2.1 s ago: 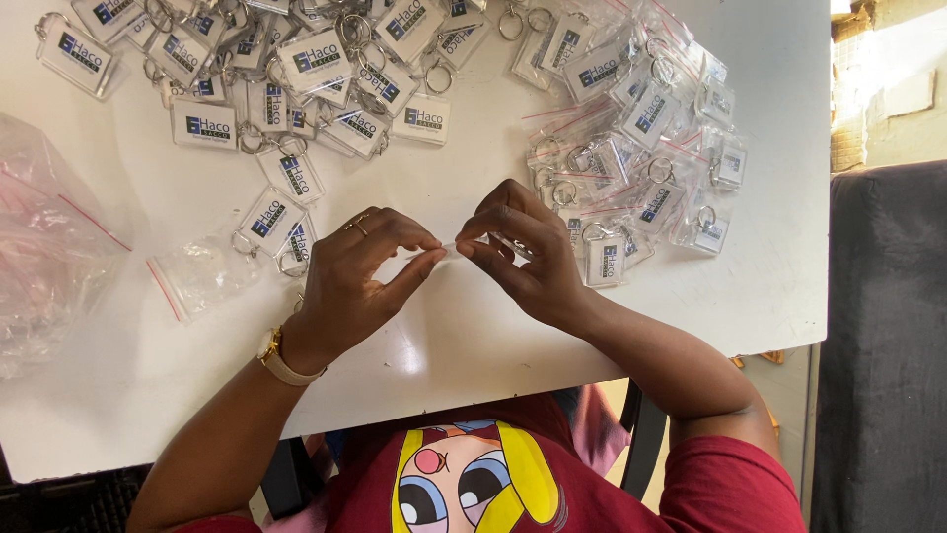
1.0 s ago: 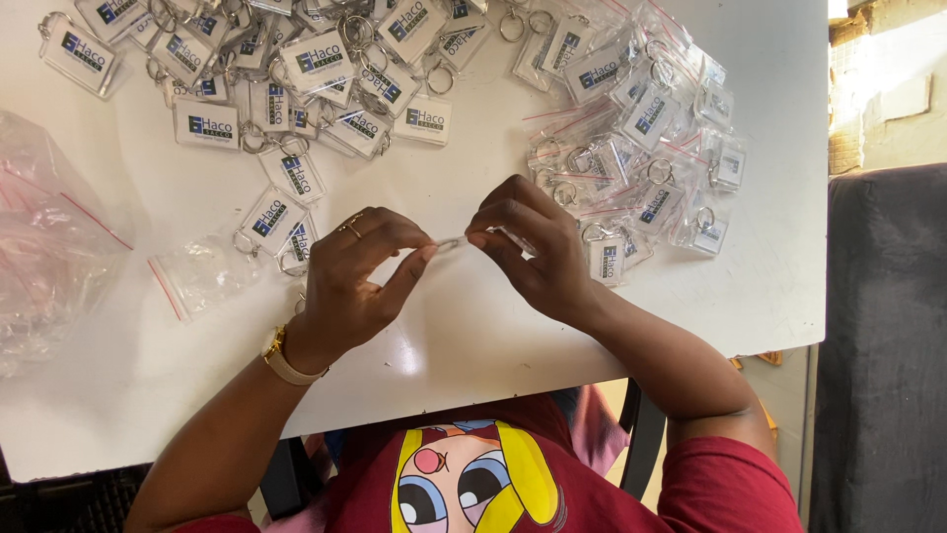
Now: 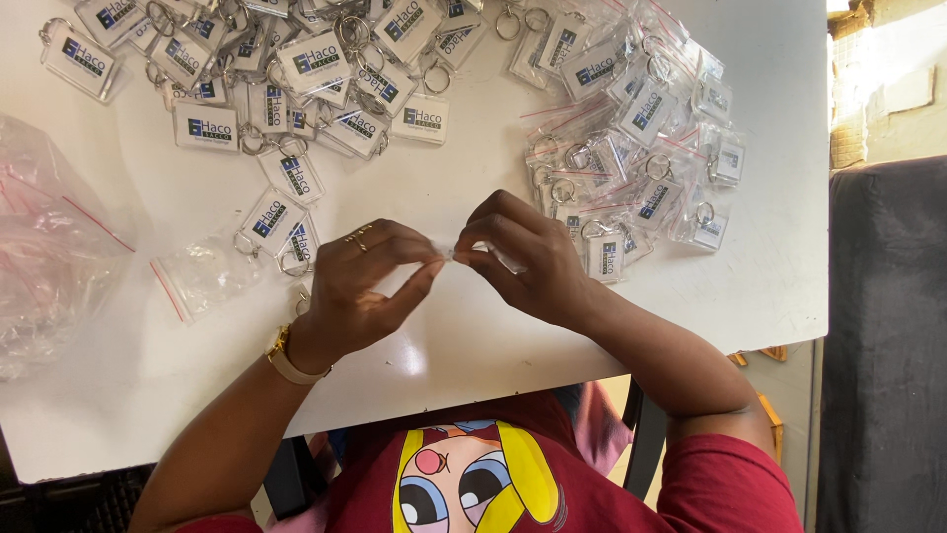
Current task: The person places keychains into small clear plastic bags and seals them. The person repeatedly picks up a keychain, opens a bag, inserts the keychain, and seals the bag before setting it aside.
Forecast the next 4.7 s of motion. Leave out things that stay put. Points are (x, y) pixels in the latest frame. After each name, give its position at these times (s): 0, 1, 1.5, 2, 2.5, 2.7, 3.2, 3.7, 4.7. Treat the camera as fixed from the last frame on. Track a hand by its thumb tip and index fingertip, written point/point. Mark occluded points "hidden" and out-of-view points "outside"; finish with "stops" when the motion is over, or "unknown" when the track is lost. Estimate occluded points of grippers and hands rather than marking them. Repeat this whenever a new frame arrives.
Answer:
keychain in small zip bag: (448, 256) (436, 254) (580, 179) (597, 161) stops
acrylic Haco keychain: hidden hidden (703, 220) (799, 151) (839, 159) (794, 160) (570, 242) (536, 226) (470, 195)
small clear zip bag: (204, 278) (204, 278) (204, 278) (204, 278) (204, 278) (204, 278) (204, 278) (207, 279) (364, 189)
acrylic Haco keychain: hidden (345, 277) (345, 277) (345, 277) (345, 277) (345, 277) (345, 277) (330, 289) (434, 208)
acrylic Haco keychain: (269, 221) (269, 221) (269, 221) (269, 221) (269, 221) (269, 221) (269, 221) (269, 221) (364, 152)
left hand: (437, 257)/(435, 266) (401, 247)/(407, 252) (341, 213)/(336, 199) (358, 211)/(360, 203) (351, 210)/(356, 205) (340, 204)/(343, 197) (469, 352)/(468, 324) (262, 307)/(185, 266) (351, 193)/(348, 158)
right hand: (456, 251)/(461, 251) (467, 281)/(476, 277) (651, 200)/(645, 194) (769, 120)/(772, 124) (809, 122)/(813, 119) (755, 123)/(759, 124) (519, 244)/(520, 231) (339, 313)/(301, 288) (460, 213)/(460, 156)

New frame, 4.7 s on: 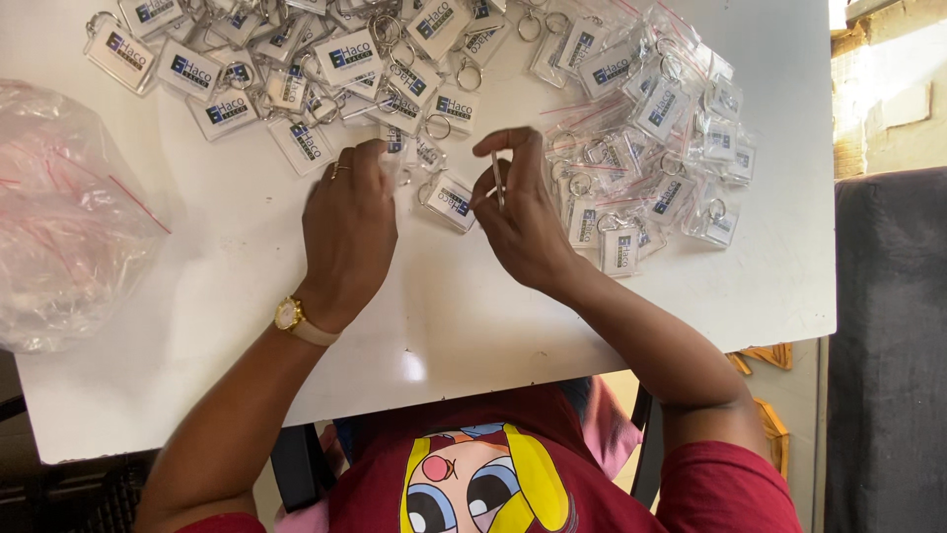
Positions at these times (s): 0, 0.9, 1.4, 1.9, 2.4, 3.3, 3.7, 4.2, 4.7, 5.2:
acrylic Haco keychain: (499, 181) (506, 188) (528, 180) (522, 195) (504, 200) (482, 222) (478, 201) (479, 190) (473, 180) (469, 178)
small clear zip bag: (394, 178) (432, 186) (471, 169) (481, 168) (469, 142) (481, 161) (464, 153) (454, 159) (461, 165) (464, 168)
left hand: (381, 180)/(380, 146) (441, 177)/(413, 158) (468, 210)/(435, 194) (479, 197)/(472, 187) (444, 174)/(440, 171) (457, 186)/(456, 180) (445, 171)/(448, 167) (463, 183)/(467, 182) (459, 181)/(462, 181) (457, 186)/(453, 183)
right hand: (488, 198)/(490, 143) (473, 193)/(468, 195) (484, 182)/(493, 183) (468, 197)/(486, 196) (482, 232)/(469, 165) (461, 219)/(469, 234) (472, 216)/(468, 199) (471, 206)/(475, 192) (466, 212)/(466, 175) (487, 193)/(495, 165)

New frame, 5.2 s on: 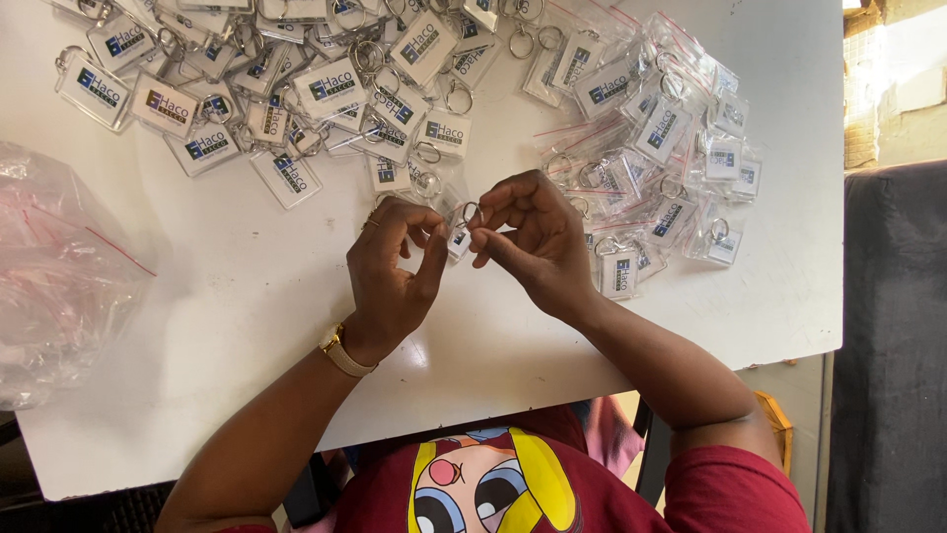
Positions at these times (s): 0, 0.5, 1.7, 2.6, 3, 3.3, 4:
acrylic Haco keychain: (457, 216) (456, 225) (458, 232) (460, 227) (457, 232) (462, 244) (524, 182)
small clear zip bag: (451, 207) (456, 219) (457, 230) (460, 225) (456, 230) (462, 245) (523, 178)
left hand: (446, 224)/(441, 222) (440, 228)/(438, 228) (453, 223)/(449, 221) (441, 228)/(446, 228) (435, 221)/(438, 228) (453, 239)/(455, 244) (446, 213)/(434, 189)
right hand: (476, 233)/(485, 202) (464, 256)/(469, 231) (470, 225)/(465, 223) (474, 219)/(476, 214) (467, 232)/(472, 237) (464, 241)/(472, 251) (548, 154)/(548, 151)

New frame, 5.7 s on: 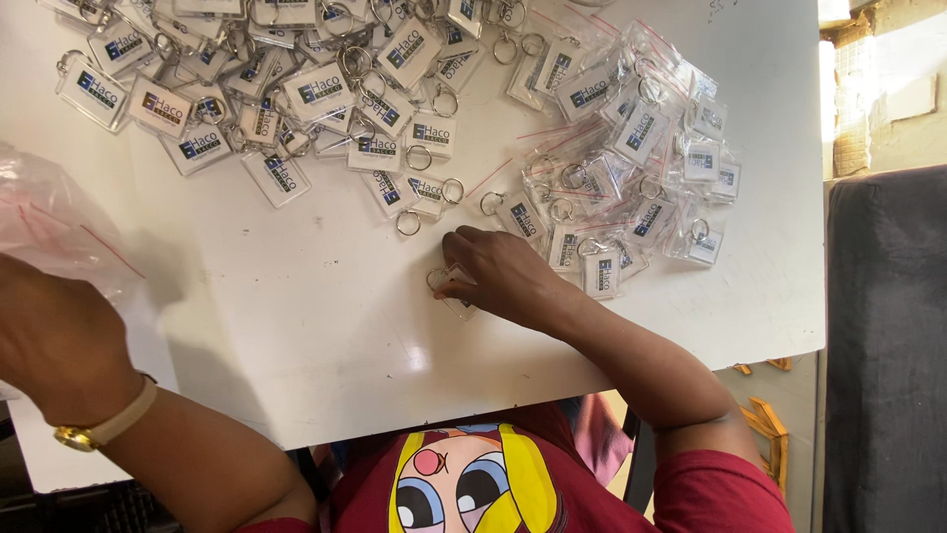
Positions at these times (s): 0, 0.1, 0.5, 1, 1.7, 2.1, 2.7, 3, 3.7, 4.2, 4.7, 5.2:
acrylic Haco keychain: (460, 296) (460, 295) (457, 308) (465, 309) (493, 220) (490, 223) (475, 236) (479, 233) (475, 249) (466, 257) (454, 201) (417, 256)
large clear plastic bag of zip bags: (56, 237) (53, 235) (47, 231) (55, 279) stops
small bunch of zip bags: hidden hidden hidden hidden (211, 248) (221, 238) (307, 284) (385, 319) hidden hidden hidden hidden
small clear zip bag: hidden hidden hidden hidden hidden hidden hidden hidden (276, 368) (335, 206) (375, 199) (346, 199)
right hand: (434, 291)/(461, 267) (432, 293)/(456, 267) (429, 296)/(456, 265) (441, 299)/(456, 265) (472, 232)/(491, 213) (485, 193)/(511, 155) (470, 207)/(491, 179) (479, 207)/(497, 169) (474, 216)/(501, 168) (475, 218)/(489, 207) (461, 221)/(463, 167) (436, 261)/(457, 261)

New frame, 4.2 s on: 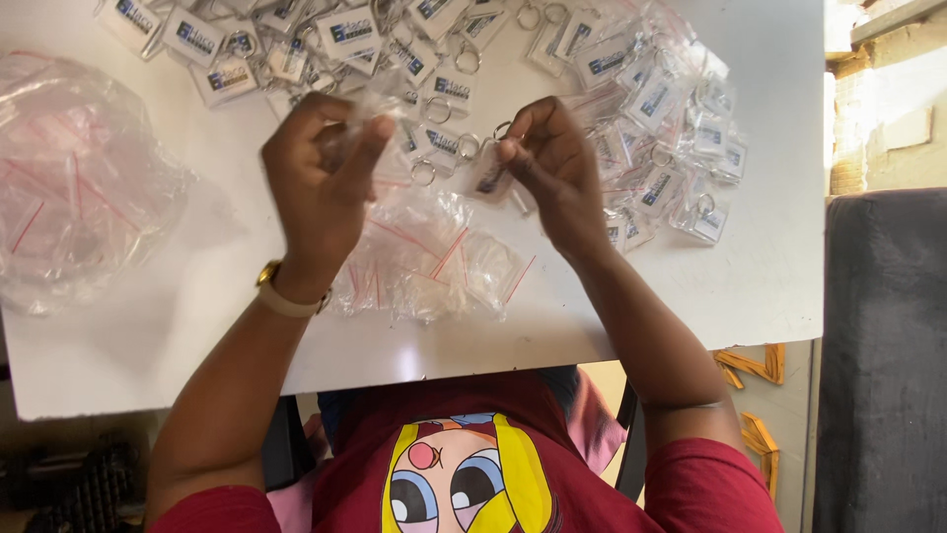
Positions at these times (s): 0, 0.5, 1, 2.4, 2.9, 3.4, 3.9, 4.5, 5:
acrylic Haco keychain: (493, 172) (482, 148) (443, 210) (449, 203) (464, 219) (440, 205) (432, 181) (440, 195) (443, 183)
small clear zip bag: (370, 118) (401, 142) (374, 142) (413, 177) (423, 187) (412, 181) (433, 170) (441, 188) (443, 181)
left hand: (386, 123)/(370, 131) (430, 164)/(409, 140) (414, 153)/(386, 136) (434, 175)/(432, 152) (454, 194)/(450, 163) (435, 172)/(444, 154) (398, 142)/(421, 125) (440, 180)/(428, 159) (426, 162)/(424, 164)
right hand: (501, 147)/(514, 140) (483, 161)/(487, 114) (455, 202)/(475, 206) (483, 168)/(471, 179) (481, 167)/(471, 174) (464, 169)/(459, 160) (474, 161)/(480, 162) (458, 176)/(468, 158) (468, 170)/(462, 168)

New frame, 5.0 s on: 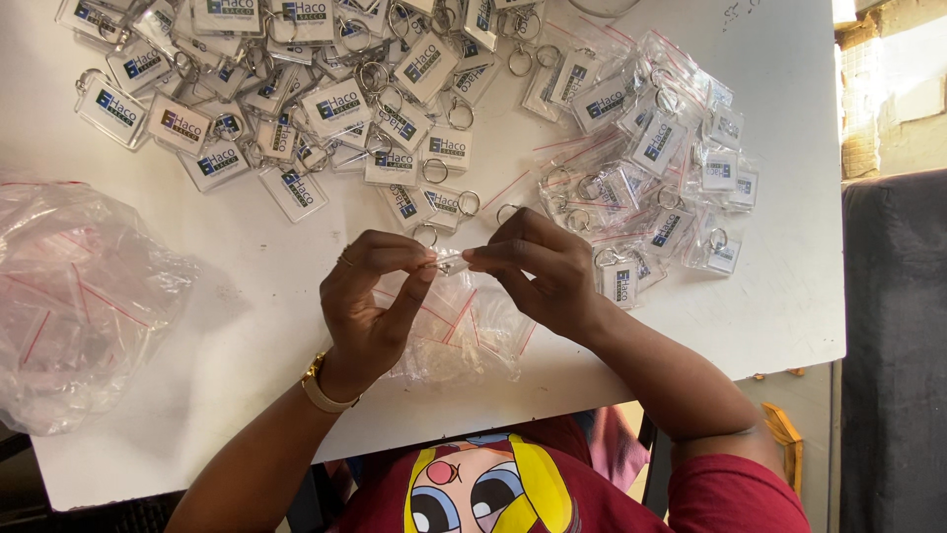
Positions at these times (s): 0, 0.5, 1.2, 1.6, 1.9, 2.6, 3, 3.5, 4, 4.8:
acrylic Haco keychain: (450, 265) (455, 270) (463, 255) (462, 257) (461, 265) (467, 262) (536, 198) (682, 152) stops
small clear zip bag: (450, 264) (455, 269) (463, 255) (462, 256) (461, 265) (467, 262) (533, 195) (683, 138) stops
left hand: (432, 261)/(430, 263) (453, 273)/(448, 265) (445, 256)/(450, 257) (449, 262)/(448, 262) (449, 266)/(449, 269) (445, 264)/(438, 270) (416, 241)/(408, 244) (392, 239)/(399, 225) (350, 221)/(352, 206) (409, 223)/(413, 196)
right hand: (476, 257)/(469, 258) (472, 270)/(460, 274) (475, 250)/(475, 250) (467, 253)/(472, 252) (461, 266)/(468, 260) (486, 250)/(485, 249) (587, 184)/(573, 206) (758, 82)/(769, 77) (521, 214)/(522, 214) (471, 249)/(430, 242)

